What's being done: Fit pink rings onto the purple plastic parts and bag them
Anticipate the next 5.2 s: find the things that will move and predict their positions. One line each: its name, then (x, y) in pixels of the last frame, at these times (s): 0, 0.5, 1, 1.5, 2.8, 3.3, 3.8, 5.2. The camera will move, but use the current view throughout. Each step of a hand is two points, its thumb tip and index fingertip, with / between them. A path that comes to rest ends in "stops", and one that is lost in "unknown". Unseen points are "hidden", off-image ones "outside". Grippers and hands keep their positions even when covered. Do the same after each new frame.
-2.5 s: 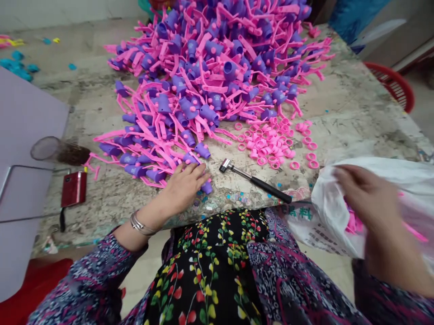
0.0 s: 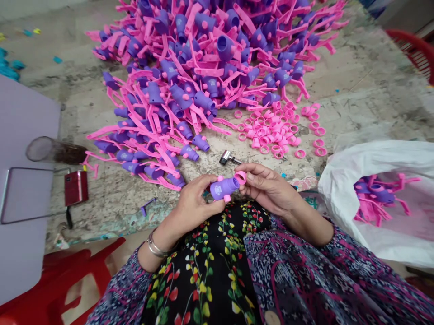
purple plastic part with pink arms: (222, 188) (222, 189) (222, 190) (221, 190) (219, 196) (219, 199) (220, 203) (221, 204)
pink plastic ring: (240, 178) (239, 179) (238, 180) (235, 182) (233, 192) (232, 196) (234, 202) (234, 202)
left hand: (225, 197)/(220, 182) (227, 196)/(219, 186) (226, 198)/(219, 187) (222, 198)/(218, 190) (223, 202)/(219, 193) (231, 207)/(219, 197) (232, 214)/(219, 204) (229, 213)/(220, 204)
right hand: (247, 177)/(240, 169) (244, 182)/(238, 172) (242, 185)/(238, 173) (237, 188)/(234, 176) (231, 200)/(226, 187) (229, 206)/(226, 191) (229, 212)/(227, 200) (230, 217)/(226, 196)

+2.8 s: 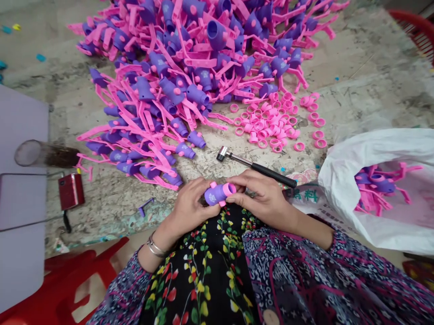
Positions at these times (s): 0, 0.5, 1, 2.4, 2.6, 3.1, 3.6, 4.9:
purple plastic part with pink arms: (216, 194) (216, 197) (218, 201) (219, 202) (219, 203) (219, 204) (220, 203) (233, 198)
pink plastic ring: (230, 190) (230, 193) (232, 199) (232, 200) (232, 200) (233, 202) (233, 202) (246, 194)
left hand: (221, 200)/(216, 190) (230, 205)/(217, 195) (231, 211)/(217, 202) (228, 210)/(218, 202) (229, 211)/(219, 202) (232, 214)/(219, 202) (230, 212)/(221, 201) (232, 203)/(224, 192)
right hand: (229, 198)/(223, 184) (227, 204)/(223, 189) (227, 211)/(225, 198) (228, 215)/(224, 194) (228, 215)/(224, 195) (229, 216)/(224, 199) (230, 213)/(224, 201) (234, 152)/(212, 172)

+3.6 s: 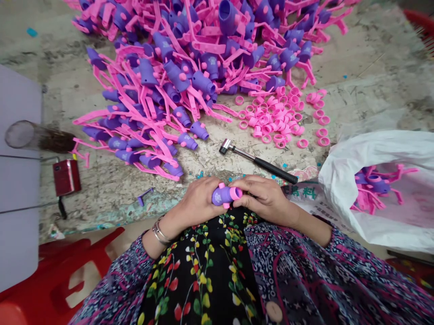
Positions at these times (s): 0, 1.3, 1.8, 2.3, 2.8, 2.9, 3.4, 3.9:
purple plastic part with pink arms: (222, 195) (236, 190) (235, 196) (231, 188) (227, 164) (222, 167) (223, 178) (228, 183)
pink plastic ring: (236, 193) (249, 187) (245, 194) (243, 184) (244, 167) (240, 170) (236, 180) (242, 186)
left hand: (231, 204)/(222, 193) (234, 196)/(226, 184) (233, 203)/(226, 191) (229, 195)/(223, 185) (214, 183)/(213, 170) (215, 182)/(213, 168) (222, 164)/(231, 173) (235, 170)/(228, 179)
right hand: (233, 204)/(227, 192) (240, 144)/(216, 163) (228, 162)/(217, 171) (238, 152)/(221, 160) (231, 169)/(230, 158) (230, 174)/(225, 161) (224, 187)/(217, 170) (239, 141)/(208, 163)

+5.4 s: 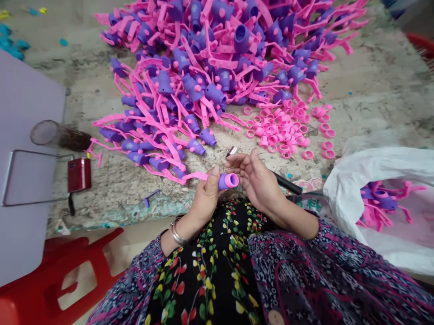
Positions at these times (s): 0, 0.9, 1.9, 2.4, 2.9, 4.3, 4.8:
small hammer with black handle: (277, 178) (277, 178) (260, 168) (267, 158) (297, 142) hidden (316, 141)
purple plastic part with pink arms: (223, 181) (223, 189) (201, 161) (204, 152) (208, 150) (211, 149) (211, 147)
pink plastic ring: (232, 181) (236, 188) (209, 154) (211, 144) (217, 145) (222, 147) (220, 144)
left hand: (217, 167)/(224, 179) (209, 178)/(221, 188) (185, 146)/(202, 164) (189, 138)/(201, 145) (192, 138)/(203, 142) (195, 137)/(209, 145) (196, 136)/(209, 144)
right hand: (255, 144)/(231, 158) (234, 145)/(213, 158) (268, 178)/(271, 174) (275, 177)/(269, 158) (281, 176)/(273, 157) unknown

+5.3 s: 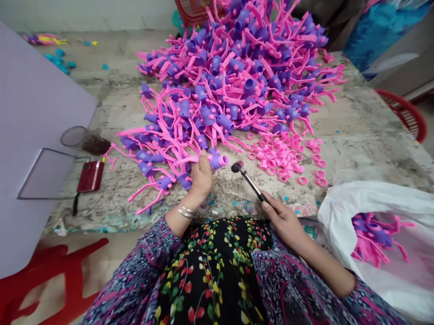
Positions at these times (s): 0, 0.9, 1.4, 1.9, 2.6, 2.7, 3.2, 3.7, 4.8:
small hammer with black handle: (256, 190) (256, 197) (258, 201) (258, 196) (235, 172) stops
purple plastic part with pink arms: (214, 161) (212, 186) (203, 182) (205, 180) (228, 197) (221, 193) (227, 193) (229, 183) (229, 187)
pink plastic ring: (223, 160) (226, 186) (212, 177) (204, 169) (239, 197) hidden hidden hidden hidden
left hand: (204, 153)/(214, 161) (195, 180)/(210, 178) (186, 167)/(205, 175) (205, 172)/(213, 186) (220, 188)/(224, 190) (222, 188)/(222, 185) (220, 177)/(225, 192) (234, 183)/(227, 179) (223, 172)/(228, 184)
right hand: (265, 205)/(260, 191) (266, 212)/(260, 197) (263, 214)/(264, 216) (263, 209)/(264, 203) (239, 200)/(237, 186) (230, 188)/(227, 182) (236, 191)/(226, 182) (239, 167)/(234, 165) (236, 179)/(226, 174)

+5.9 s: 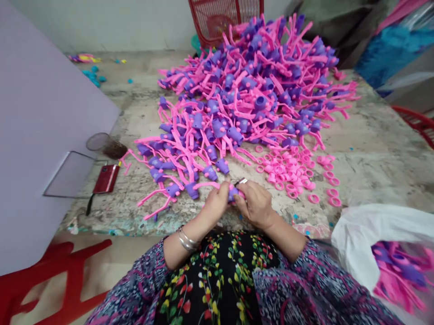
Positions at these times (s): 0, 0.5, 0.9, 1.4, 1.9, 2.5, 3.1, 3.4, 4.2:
purple plastic part with pink arms: (231, 192) (228, 218) (230, 229) (237, 211) (235, 207) (241, 204) (240, 196) (244, 194) (238, 183)
pink plastic ring: (241, 194) (243, 201) (246, 207) (249, 214) (250, 208) hidden hidden hidden (248, 184)
left hand: (230, 177)/(232, 194) (231, 199)/(227, 221) (239, 207)/(229, 227) (231, 197)/(232, 211) (242, 207)/(232, 201) (247, 219)/(235, 201) (247, 203)/(235, 190) (242, 190)/(236, 192) unknown
right hand: (236, 195)/(235, 188) (234, 219)/(233, 220) (236, 226)/(229, 219) (265, 201)/(250, 206) (257, 194)/(244, 202) (241, 187)/(239, 199) (248, 184)/(242, 181) (250, 183)/(243, 181) (252, 172)/(243, 177)

